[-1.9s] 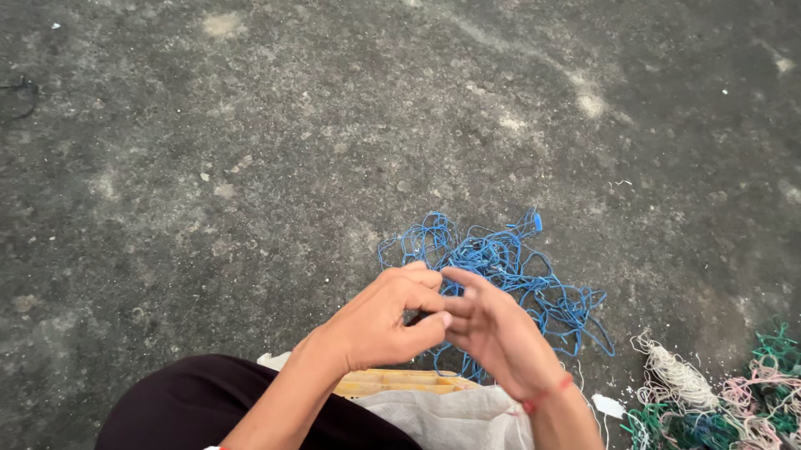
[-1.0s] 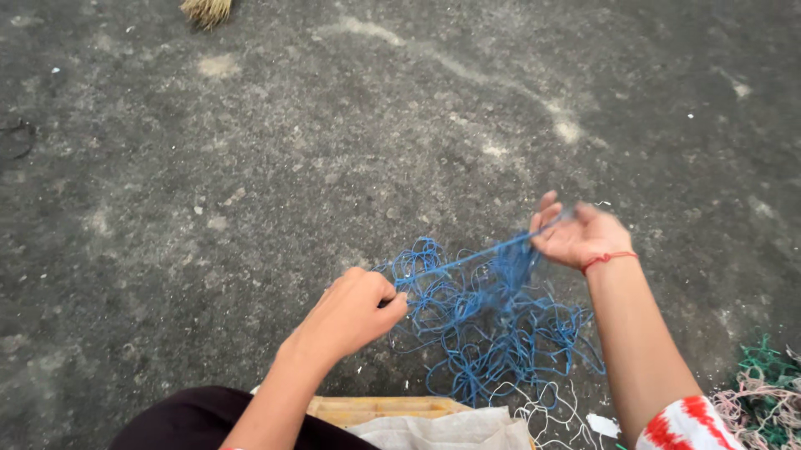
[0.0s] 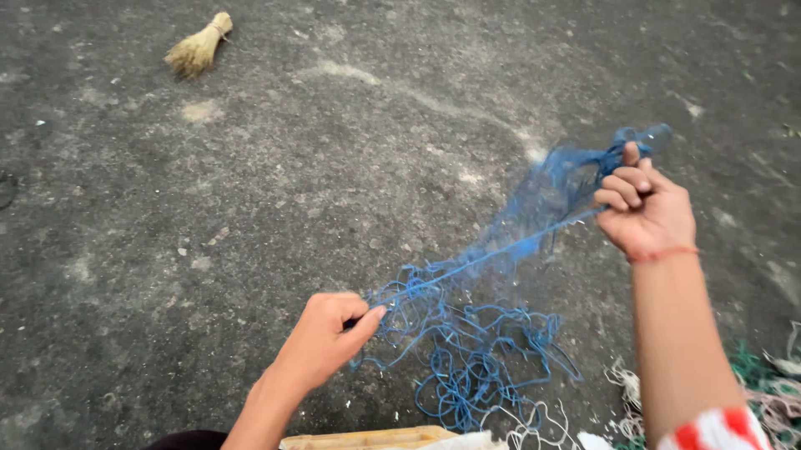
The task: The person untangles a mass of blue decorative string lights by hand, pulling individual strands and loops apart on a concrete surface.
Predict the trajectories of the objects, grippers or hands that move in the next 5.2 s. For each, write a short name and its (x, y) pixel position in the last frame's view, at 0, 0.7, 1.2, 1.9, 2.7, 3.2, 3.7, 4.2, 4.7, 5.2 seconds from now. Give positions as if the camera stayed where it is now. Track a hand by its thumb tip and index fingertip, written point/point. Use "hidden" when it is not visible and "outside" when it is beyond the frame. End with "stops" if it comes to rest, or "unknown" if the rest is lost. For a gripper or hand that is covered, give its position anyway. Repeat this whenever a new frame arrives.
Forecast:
tangled blue string lights: (482, 275) (480, 282) (467, 296) (443, 286) (448, 293) (446, 295) (444, 298) (444, 308) (443, 312) (448, 315)
left hand: (380, 313)/(350, 329) (376, 314)/(348, 330) (394, 342)/(381, 341) (424, 327)/(429, 324) (416, 378)/(412, 364) (418, 320)/(423, 301) (420, 322)/(421, 309) (423, 330)/(429, 313) (423, 331)/(427, 316) (418, 323)/(420, 312)
right hand: (637, 167)/(635, 157) (578, 210)/(566, 201) (531, 209)/(516, 221) (468, 304)/(451, 292) (469, 292)/(462, 301) (443, 316)/(437, 313) (448, 323)/(444, 318) (471, 314)/(463, 304) (456, 321)/(452, 300) (498, 290)/(490, 292)

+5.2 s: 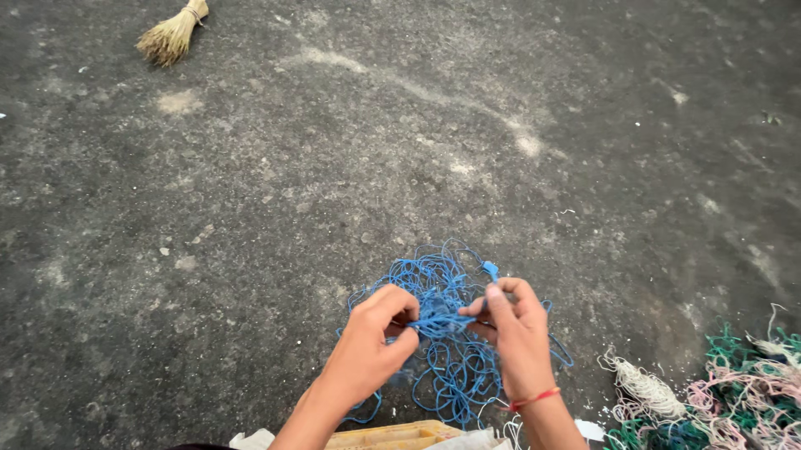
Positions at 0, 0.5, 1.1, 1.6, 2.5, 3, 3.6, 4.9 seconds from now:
tangled blue string lights: (441, 320) (433, 310) (428, 310) (425, 310) (436, 322) (431, 328) (435, 329) (441, 318)
left hand: (411, 331)/(413, 319) (407, 310)/(402, 309) (408, 304)/(407, 308) (403, 304)/(400, 304) (425, 334)/(418, 315) (401, 315)/(405, 318) (412, 317)/(410, 319) (418, 325)/(418, 311)
right hand: (490, 292)/(483, 295) (438, 340)/(447, 325) (431, 344)/(435, 318) (436, 339)/(433, 328) (436, 348)/(448, 325) (457, 336)/(455, 326) (477, 335)/(469, 327) (442, 349)/(444, 336)

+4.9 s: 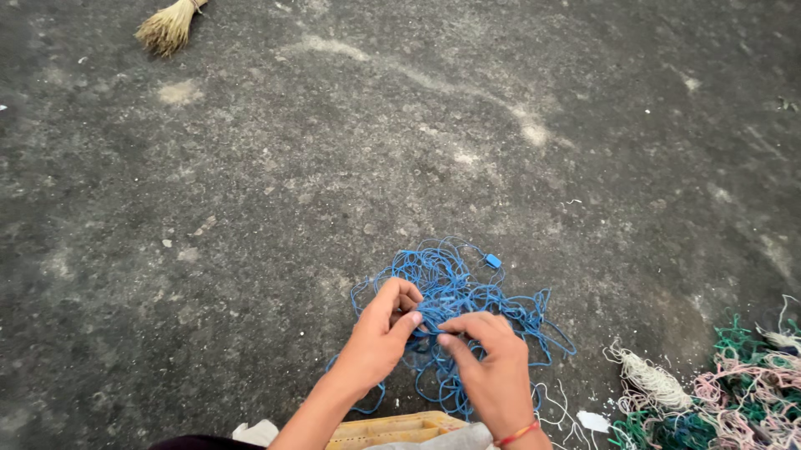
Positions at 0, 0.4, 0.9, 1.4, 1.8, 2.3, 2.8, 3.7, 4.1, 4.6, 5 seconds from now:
tangled blue string lights: (442, 310) (447, 316) (456, 325) (460, 329) (457, 323) (427, 284) (397, 260) (361, 260) (378, 260) (365, 262) (359, 260)
left hand: (419, 318)/(419, 304) (424, 319)/(423, 306) (436, 328)/(431, 315) (417, 339)/(412, 313) (387, 322)/(391, 298) (236, 233)/(243, 234) (316, 225)/(267, 154) (236, 156)/(245, 164) (128, 180)/(130, 166) (358, 231)/(339, 166) (200, 177)/(209, 173)
right hand: (444, 341)/(445, 328) (488, 319)/(481, 312) (504, 308)/(496, 308) (530, 335)/(529, 300) (580, 324)/(595, 310) (498, 251)/(512, 261) (408, 107)/(392, 106) (417, 315)/(413, 306) (512, 194)/(517, 193) (337, 201)/(357, 210) (438, 224)/(458, 226)

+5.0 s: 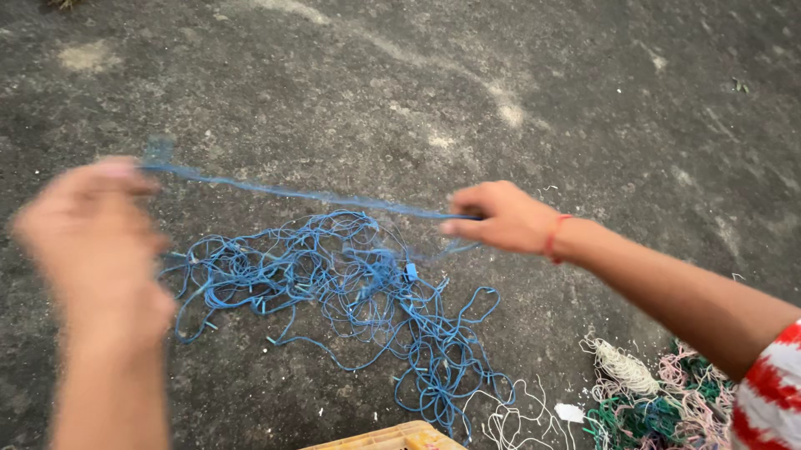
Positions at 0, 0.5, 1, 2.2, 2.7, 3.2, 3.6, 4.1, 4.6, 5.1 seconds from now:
tangled blue string lights: (357, 281) (349, 278) (320, 268) (346, 278) (347, 285) (333, 289) (294, 275) (329, 286) (338, 281) (320, 280)
left hand: (135, 182)/(148, 176) (80, 195)/(81, 189) (408, 276)/(393, 199) (44, 219)/(32, 210) unknown
right hand: (444, 232)/(465, 232) (547, 195)/(558, 216) (433, 263)/(417, 250) (564, 187)/(569, 185) (481, 233)/(468, 243) (431, 319)/(406, 329) (400, 270)/(397, 255) (509, 248)/(521, 253) (539, 232)/(540, 230) (462, 293)/(427, 274)

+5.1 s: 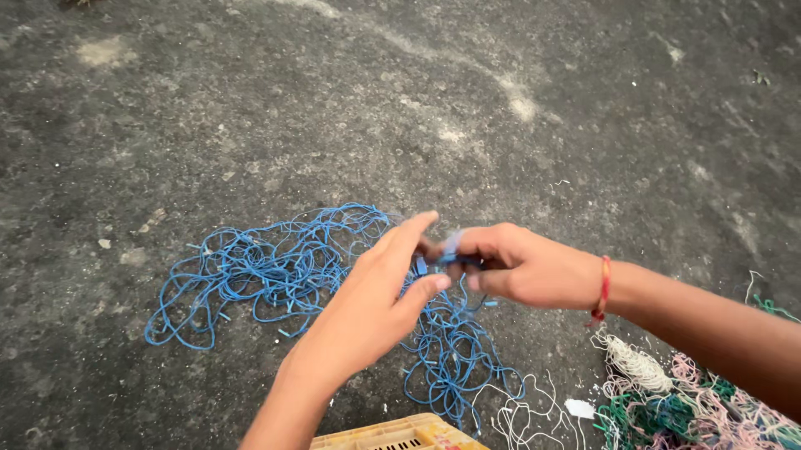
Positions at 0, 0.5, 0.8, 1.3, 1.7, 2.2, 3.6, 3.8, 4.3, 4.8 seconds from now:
tangled blue string lights: (328, 278) (348, 275) (347, 274) (348, 275) (345, 280) (345, 279) (310, 272) (296, 274) (339, 274) (340, 278)
left hand: (436, 274)/(424, 210) (290, 207)/(290, 213) (259, 204)/(264, 196) (209, 193)/(212, 180) (154, 188)/(148, 179) (200, 207)/(192, 161) (450, 252)/(451, 240) (417, 228)/(424, 219) (279, 181)/(296, 182) (70, 158)/(94, 163)
right hand: (469, 292)/(435, 273) (515, 248)/(513, 256) (576, 228)/(573, 239) (560, 238)/(560, 250) (555, 234)/(558, 245) (533, 221)/(525, 219) (463, 247)/(478, 227) (463, 251)/(470, 241) (521, 249)/(529, 259) (560, 254)/(562, 249)

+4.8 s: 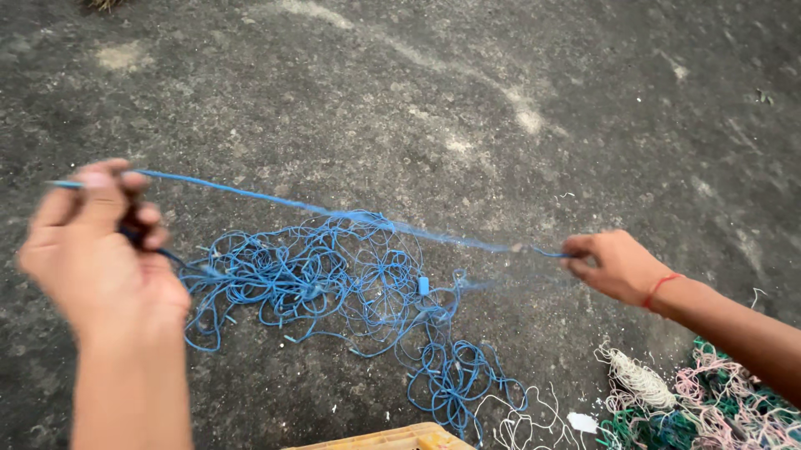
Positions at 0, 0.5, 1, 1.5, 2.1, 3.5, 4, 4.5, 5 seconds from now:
tangled blue string lights: (348, 285) (344, 287) (317, 257) (312, 260) (307, 260) (308, 260) (363, 292) (368, 318) (421, 382)
left hand: (94, 166)/(117, 171) (243, 202)/(254, 197) (389, 289)/(383, 281) (385, 297)/(377, 294) (367, 308)/(359, 293) (371, 308)/(367, 293) (355, 270)/(335, 267) (287, 285)/(259, 291) (423, 331)/(407, 253)
right hand: (567, 265)/(568, 260) (582, 319)/(563, 303) (438, 289)/(436, 278) (430, 277)/(431, 262) (422, 327)/(416, 289) (463, 271)/(460, 250) (496, 244)/(493, 226) (561, 205)/(577, 198) (592, 167)/(591, 148)

